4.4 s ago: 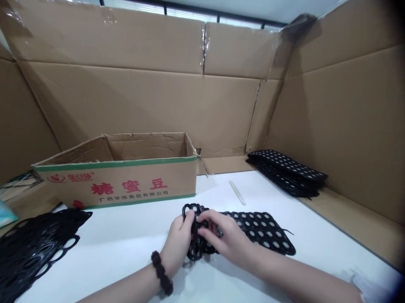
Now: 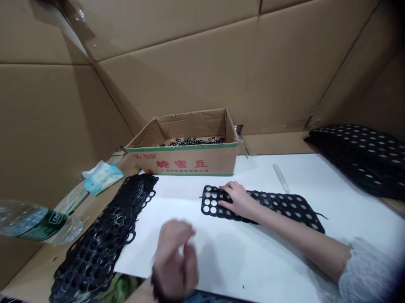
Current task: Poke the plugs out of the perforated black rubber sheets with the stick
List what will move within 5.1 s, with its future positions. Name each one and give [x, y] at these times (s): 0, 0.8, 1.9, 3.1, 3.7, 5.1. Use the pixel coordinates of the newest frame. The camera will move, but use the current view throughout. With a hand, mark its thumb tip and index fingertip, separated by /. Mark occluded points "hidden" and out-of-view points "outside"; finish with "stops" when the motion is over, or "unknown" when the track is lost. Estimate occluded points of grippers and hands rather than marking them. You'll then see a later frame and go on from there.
perforated black rubber sheet: [262, 208] [242, 197] [185, 202] [192, 205] stops
right hand: [220, 201]/[219, 188] [230, 159]/[235, 161] [225, 193]/[228, 205] [226, 201]/[227, 200] [227, 208]/[227, 205] [230, 202]/[226, 199]

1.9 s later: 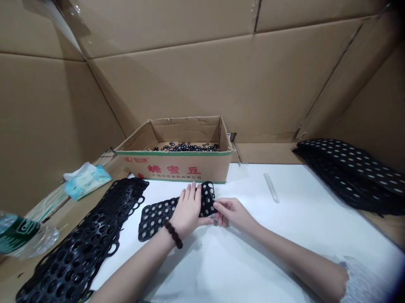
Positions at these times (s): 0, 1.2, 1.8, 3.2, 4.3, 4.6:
perforated black rubber sheet: [174, 211] [182, 214] stops
left hand: [213, 219]/[203, 189] [213, 213]/[213, 213] [212, 216]/[213, 212] [210, 213]/[210, 215] [210, 214]/[210, 219] [212, 217]/[212, 216]
right hand: [215, 204]/[218, 216] [216, 211]/[217, 210] [218, 219]/[217, 216] [220, 212]/[217, 209] [217, 212]/[214, 209] [223, 204]/[219, 205]

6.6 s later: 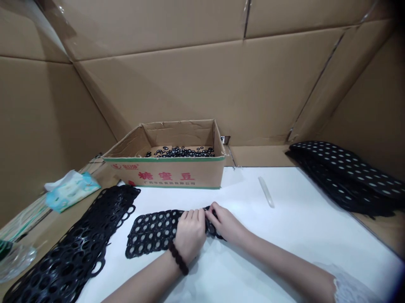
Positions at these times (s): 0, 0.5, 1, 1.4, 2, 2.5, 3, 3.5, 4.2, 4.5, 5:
perforated black rubber sheet: [173, 229] [174, 229] [178, 225] [176, 226] [178, 225] [178, 225] [183, 228] [185, 227] [183, 226] [184, 227] [178, 225]
left hand: [199, 219]/[203, 221] [199, 218]/[202, 224] [200, 220]/[203, 228] [201, 219]/[202, 224] [200, 222]/[205, 228] [199, 223]/[203, 228] [198, 226]/[210, 224] [210, 245]/[204, 209] [204, 223]/[203, 220] [204, 218]/[205, 225] [201, 214]/[199, 223]
right hand: [208, 210]/[212, 216] [209, 214]/[211, 215] [219, 200]/[217, 204] [206, 217]/[212, 223] [215, 203]/[215, 215] [229, 184]/[233, 196] [197, 135]/[199, 142] [209, 218]/[209, 202] [207, 220]/[206, 217] [206, 216]/[205, 216] [221, 199]/[217, 202]

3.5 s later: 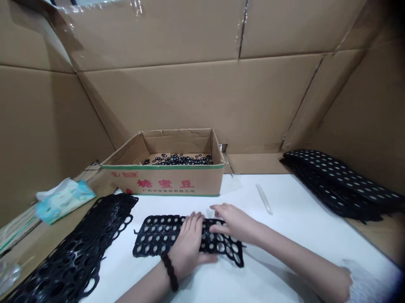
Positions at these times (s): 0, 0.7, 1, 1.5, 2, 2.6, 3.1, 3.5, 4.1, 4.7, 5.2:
perforated black rubber sheet: [186, 237] [184, 235] [185, 237] [179, 235] [181, 237] [182, 245] [179, 247] [181, 246] [179, 249] [181, 252] [182, 252]
small black rubber rings: hidden hidden hidden hidden hidden hidden hidden [221, 206] hidden hidden [243, 148]
left hand: [212, 256]/[205, 218] [205, 232]/[204, 229] [205, 227]/[207, 234] [202, 222]/[200, 233] [205, 225]/[208, 229] [207, 232]/[208, 229] [207, 230]/[210, 224] [204, 227]/[207, 218] [205, 225]/[209, 226] [207, 226]/[213, 233] [211, 239]/[210, 230]
right hand: [210, 227]/[209, 210] [208, 229]/[207, 226] [208, 225]/[206, 225] [222, 207]/[218, 210] [208, 220]/[209, 225] [218, 217]/[214, 216] [207, 220]/[210, 232] [227, 204]/[223, 211] [206, 225]/[206, 230] [207, 225]/[204, 227] [243, 152]/[235, 143]

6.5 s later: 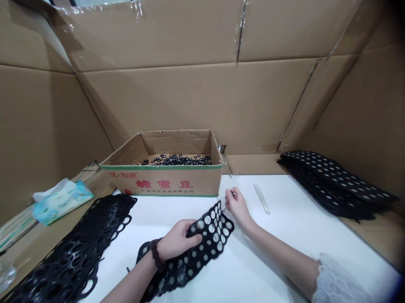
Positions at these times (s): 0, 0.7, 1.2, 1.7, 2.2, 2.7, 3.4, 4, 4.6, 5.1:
perforated black rubber sheet: [185, 256] [182, 263] [179, 261] [178, 263] [175, 266] [177, 265] [175, 267] [180, 259] [174, 266] [178, 264]
left hand: [202, 235]/[202, 235] [204, 237]/[206, 234] [201, 232]/[200, 236] [197, 233]/[198, 229] [199, 244]/[202, 235] [199, 244]/[202, 233] [191, 239]/[194, 237] [188, 236]/[192, 233] [189, 240]/[192, 236] [192, 235]/[200, 233]
right hand: [224, 193]/[226, 200] [213, 208]/[214, 221] [203, 238]/[207, 236] [234, 199]/[228, 205] [200, 242]/[206, 243] [249, 145]/[239, 147] [190, 238]/[199, 227] unknown

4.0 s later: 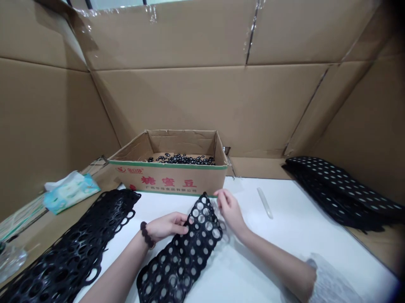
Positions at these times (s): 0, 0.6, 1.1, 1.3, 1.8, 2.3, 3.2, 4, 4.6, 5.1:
perforated black rubber sheet: [182, 253] [176, 260] [180, 258] [179, 257] [173, 253] [174, 257] [185, 253] [178, 251] [178, 253] [186, 257]
left hand: [190, 232]/[194, 230] [191, 236]/[194, 232] [195, 231]/[203, 229] [194, 229]/[202, 228] [192, 230]/[196, 228] [195, 229]/[199, 229] [204, 225]/[210, 221] [198, 233]/[204, 230] [197, 233]/[205, 227] [191, 243]/[202, 234]

